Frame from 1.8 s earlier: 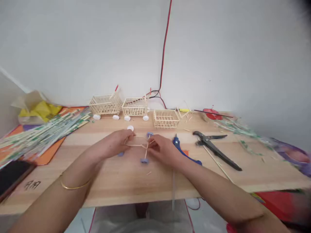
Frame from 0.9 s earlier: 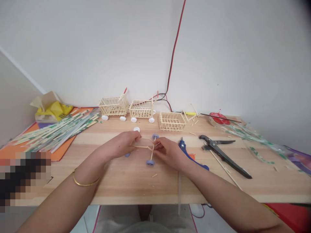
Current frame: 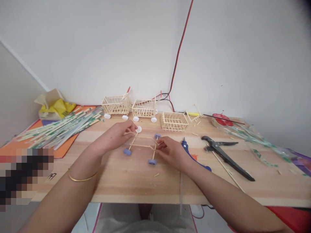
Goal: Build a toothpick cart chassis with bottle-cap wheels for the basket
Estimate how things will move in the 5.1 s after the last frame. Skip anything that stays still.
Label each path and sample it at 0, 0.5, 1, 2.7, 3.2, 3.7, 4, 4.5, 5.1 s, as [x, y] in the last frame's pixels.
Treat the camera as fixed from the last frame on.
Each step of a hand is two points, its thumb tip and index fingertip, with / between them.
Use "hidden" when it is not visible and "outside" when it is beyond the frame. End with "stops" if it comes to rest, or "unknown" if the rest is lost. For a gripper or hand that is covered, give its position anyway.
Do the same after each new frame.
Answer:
left hand: [135, 134]/[134, 134] [132, 119]/[129, 132] [116, 111]/[117, 129] [118, 111]/[122, 121] [144, 133]/[142, 129] [144, 147]/[146, 134] [146, 148]/[150, 136] [146, 147]/[149, 137] [147, 146]/[149, 137]
right hand: [158, 150]/[157, 144] [165, 144]/[164, 144] [168, 143]/[167, 144] [163, 163]/[170, 167] [164, 149]/[166, 150] [157, 150]/[157, 141] [153, 151]/[154, 139] [154, 150]/[155, 143] [153, 150]/[155, 144]

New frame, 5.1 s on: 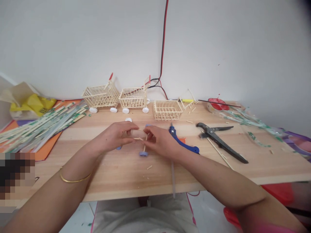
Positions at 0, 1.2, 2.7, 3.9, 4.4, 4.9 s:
blue hot glue gun: [175, 135] [175, 135] [175, 135] [175, 141] [180, 136] [165, 134]
right hand: [144, 142]/[146, 136] [146, 142]/[144, 143] [145, 143]/[144, 137] [182, 149]/[179, 138] [180, 148]/[175, 143] [163, 140]/[166, 147]

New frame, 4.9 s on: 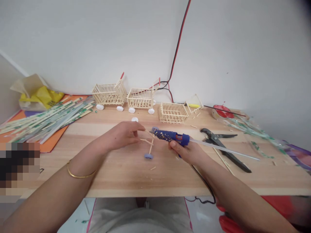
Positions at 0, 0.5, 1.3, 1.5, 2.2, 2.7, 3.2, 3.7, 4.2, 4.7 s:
blue hot glue gun: [171, 137] [171, 137] [171, 135] [175, 133] [169, 144] [170, 143] [182, 140] [178, 140] [179, 139] [179, 137]
right hand: [169, 142]/[171, 149] [168, 142]/[169, 149] [167, 141]/[167, 145] [171, 138]/[173, 144] [166, 150]/[174, 154] [166, 150]/[175, 154] [177, 150]/[175, 149] [178, 152]/[183, 145] [161, 141]/[161, 141] [151, 146]/[154, 146]

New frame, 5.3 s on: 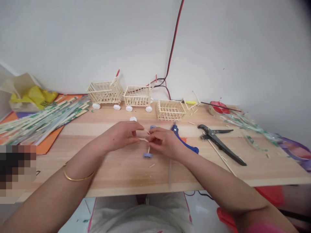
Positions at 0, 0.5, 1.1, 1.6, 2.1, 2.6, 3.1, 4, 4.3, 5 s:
right hand: [150, 143]/[149, 145] [150, 143]/[149, 144] [150, 143]/[150, 136] [150, 143]/[149, 136] [150, 143]/[149, 145] stops

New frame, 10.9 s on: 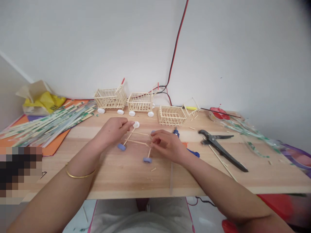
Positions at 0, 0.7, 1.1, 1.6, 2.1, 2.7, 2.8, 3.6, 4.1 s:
left hand: [133, 122]/[127, 132] [130, 114]/[122, 124] [125, 111]/[120, 122] [134, 127]/[123, 128] [134, 141]/[134, 136] [138, 144]/[139, 144] [138, 144]/[140, 143] [139, 145]/[140, 146] [136, 145]/[143, 136]
right hand: [153, 145]/[154, 145] [160, 138]/[158, 138] [160, 138]/[159, 140] [160, 140]/[158, 142] [158, 144]/[157, 145] [151, 150]/[148, 146] [151, 149]/[148, 146] [151, 150]/[149, 150] [151, 150]/[149, 150]

